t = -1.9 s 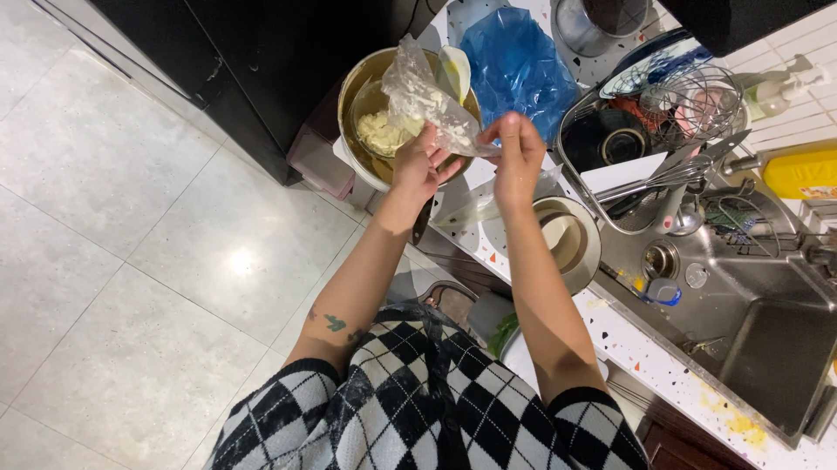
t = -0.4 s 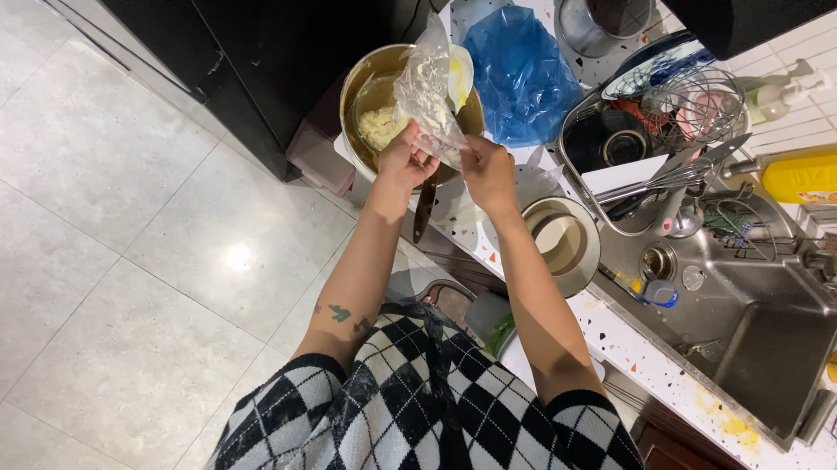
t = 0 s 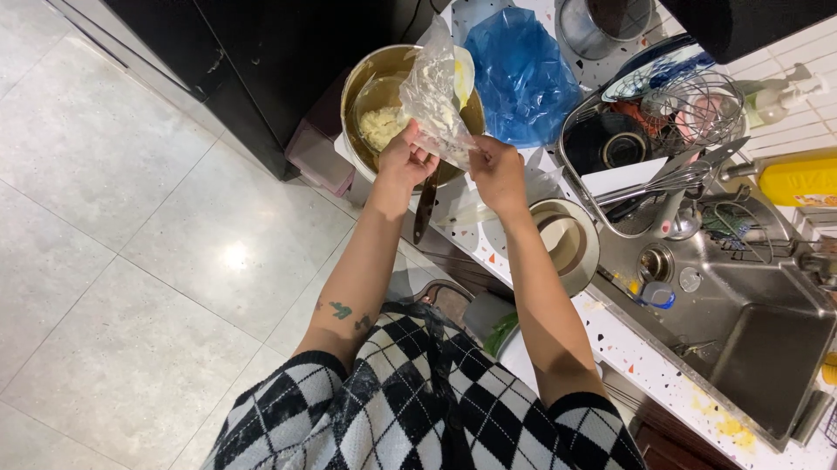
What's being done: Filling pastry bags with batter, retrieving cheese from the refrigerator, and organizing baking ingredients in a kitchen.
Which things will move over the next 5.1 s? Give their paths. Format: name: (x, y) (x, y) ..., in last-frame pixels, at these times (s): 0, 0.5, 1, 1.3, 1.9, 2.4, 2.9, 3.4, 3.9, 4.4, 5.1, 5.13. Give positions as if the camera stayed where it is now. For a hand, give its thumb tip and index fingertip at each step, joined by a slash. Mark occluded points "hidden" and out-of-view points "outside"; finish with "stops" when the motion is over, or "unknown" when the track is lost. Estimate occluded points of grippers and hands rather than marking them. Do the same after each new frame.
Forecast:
clear plastic bag: (435, 99) (438, 102) (438, 101) (438, 100) (444, 102) (449, 93) (455, 93) (547, 136) (455, 169) hidden hidden hidden
black refrigerator door: (177, 29) (177, 29) (177, 29) (177, 29) (177, 29) (177, 29) (177, 29) (177, 29) (177, 29) (177, 29) outside outside
left hand: (411, 120)/(419, 122) (408, 121)/(415, 121) (407, 121)/(414, 120) (408, 121)/(415, 119) (408, 117)/(416, 116) (424, 136)/(425, 137) (419, 157)/(424, 145) (312, 226)/(311, 214) (153, 317)/(135, 312) (29, 322)/(3, 322) outside outside
right hand: (475, 151)/(466, 139) (478, 150)/(470, 143) (479, 151)/(470, 141) (480, 149)/(468, 140) (486, 147)/(477, 140) (494, 137)/(486, 127) (497, 140)/(492, 128) (538, 179)/(541, 170) (461, 143)/(497, 123) (199, 85)/(196, 88) (256, 83)/(267, 68) (262, 85)/(272, 72)

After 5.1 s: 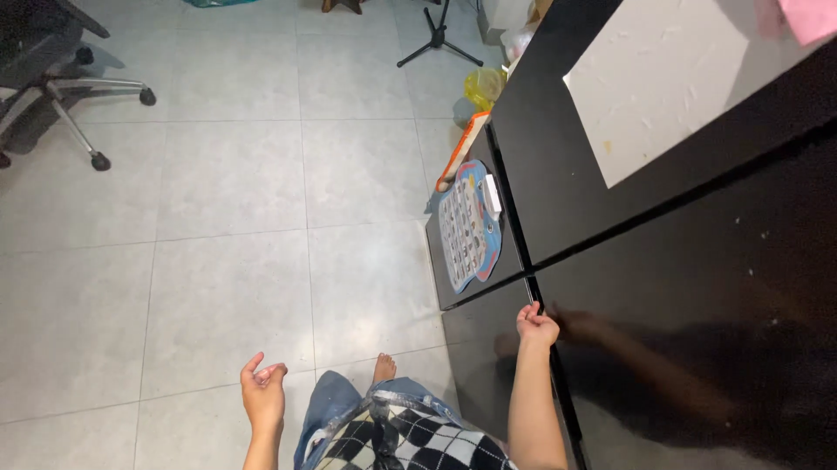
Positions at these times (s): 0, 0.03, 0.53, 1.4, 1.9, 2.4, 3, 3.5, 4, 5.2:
black refrigerator door: (706, 326) (709, 328) (674, 414) outside outside outside stops
left hand: (282, 364)/(261, 353) (284, 362)/(263, 351) (300, 271)/(293, 253) outside outside unknown
right hand: (537, 314)/(542, 303) (538, 317)/(543, 306) (533, 378)/(539, 368) outside outside outside outside outside outside outside

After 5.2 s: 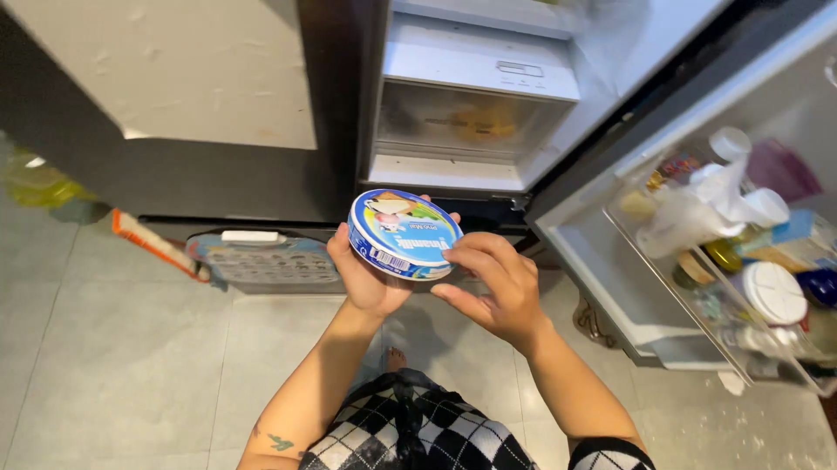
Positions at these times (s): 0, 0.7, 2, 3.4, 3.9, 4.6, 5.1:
round blue cheese box: (404, 235) (230, 346) (210, 394) (272, 366) (286, 365) stops
foil-wrapped cheese wedges: hidden hidden (185, 363) (234, 351) (258, 342) (284, 333) (290, 330)
left hand: (337, 222)/(397, 185) (170, 403)/(177, 312) (131, 418)/(141, 332) (217, 391)/(255, 319) (239, 349)/(284, 312) (248, 346)/(294, 301) (258, 339)/(288, 306)
right hand: (434, 281)/(451, 254) (279, 356)/(247, 339) (305, 427)/(237, 431) (277, 348)/(248, 364) (302, 345)/(275, 350) (318, 333)/(289, 343) (323, 336)/(296, 337)

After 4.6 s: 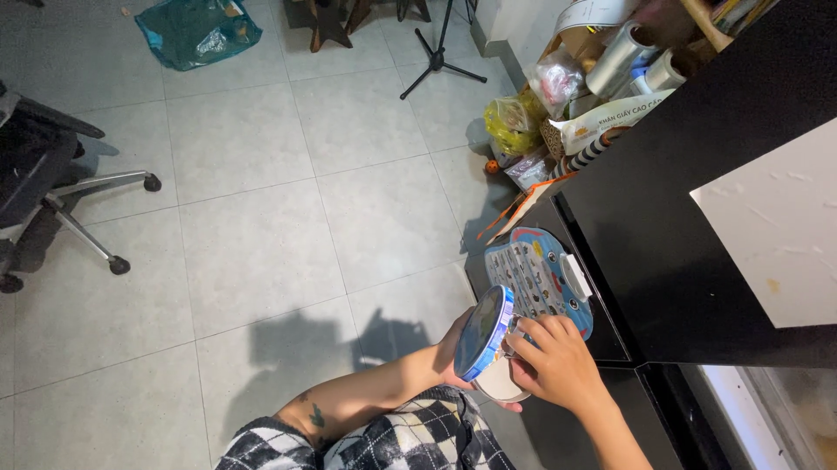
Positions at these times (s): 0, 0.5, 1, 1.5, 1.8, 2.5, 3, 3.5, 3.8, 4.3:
round blue cheese box: (493, 342) (492, 343) (501, 352) (532, 365) (548, 402) (530, 438) (529, 449) (532, 449) (531, 461) (561, 459)
foil-wrapped cheese wedges: (514, 333) (517, 338) hidden hidden hidden outside outside outside outside outside
left hand: (485, 299)/(533, 334) (490, 306)/(529, 330) (497, 310)/(535, 347) (499, 312)/(552, 356) (525, 363)/(558, 391) (535, 423)/(554, 409) (541, 430)/(560, 414) (540, 422)/(551, 422) (541, 431)/(564, 431) (580, 441)/(610, 442)
right hand: (514, 363)/(509, 340) (512, 368)/(515, 346) (522, 379)/(521, 345) (546, 402)/(555, 374) (565, 438)/(581, 415) outside outside outside outside outside

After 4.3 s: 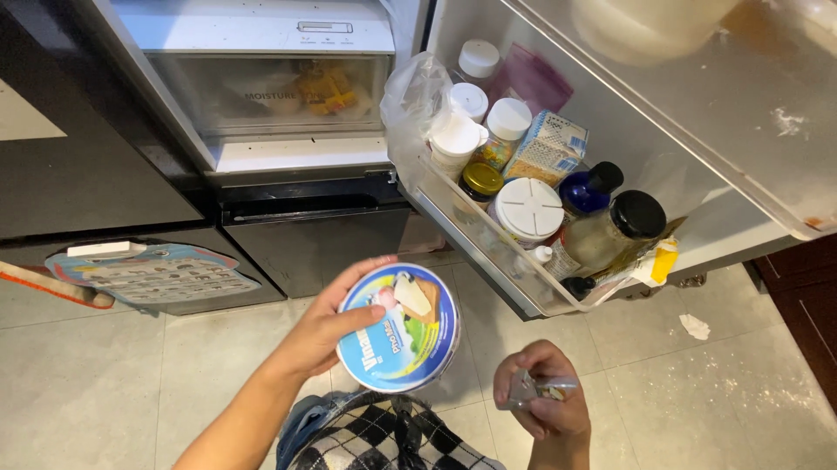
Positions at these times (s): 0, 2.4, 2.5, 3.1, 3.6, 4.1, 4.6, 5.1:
black refrigerator door: (621, 137) (353, 259) (309, 262) (88, 166) (88, 166) (88, 166) hidden hidden
foil-wrapped cheese wedges: (536, 389) hidden hidden (366, 377) (402, 389) (387, 355) (376, 313) (362, 270)
small glass bowl of cream cheese: hidden hidden hidden (416, 141) (416, 141) (350, 115) (357, 132) (362, 125)
left hand: (382, 312)/(393, 265) (362, 371)/(348, 339) (348, 383)/(325, 330) (332, 391)/(338, 373) (381, 368)/(389, 352) (364, 158)/(348, 108) (356, 175)/(351, 119) (360, 163)/(354, 120)

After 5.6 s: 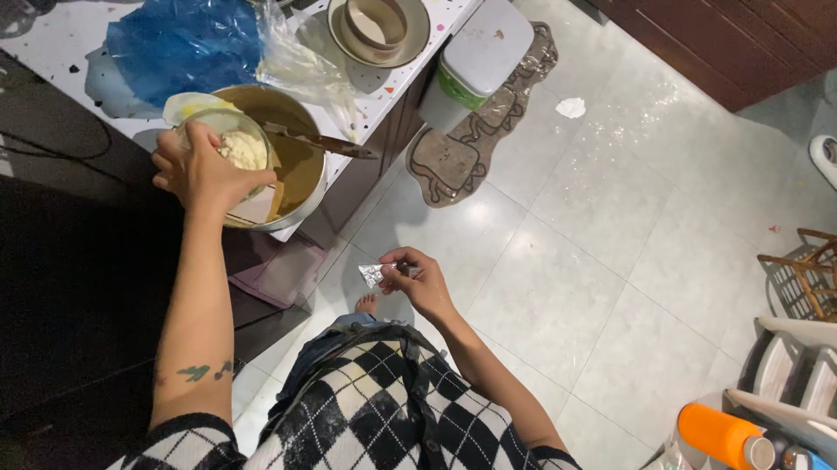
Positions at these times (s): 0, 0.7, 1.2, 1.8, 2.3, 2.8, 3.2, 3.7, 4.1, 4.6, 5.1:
foil-wrapped cheese wedges: (379, 275) (518, 243) (620, 200) (705, 116) (811, 83) outside outside outside outside outside outside
small glass bowl of cream cheese: (230, 149) (391, 67) (569, 23) outside outside outside outside outside outside outside outside
left hand: (268, 176)/(211, 139) (390, 129)/(356, 62) (531, 100)/(531, 35) (624, 26)/outside outside outside outside outside outside outside outside
right hand: (386, 269)/(383, 263) (526, 240)/(522, 234) (631, 201)/(626, 193) (719, 117)/(714, 119) (823, 80)/(821, 79) outside outside outside outside outside outside

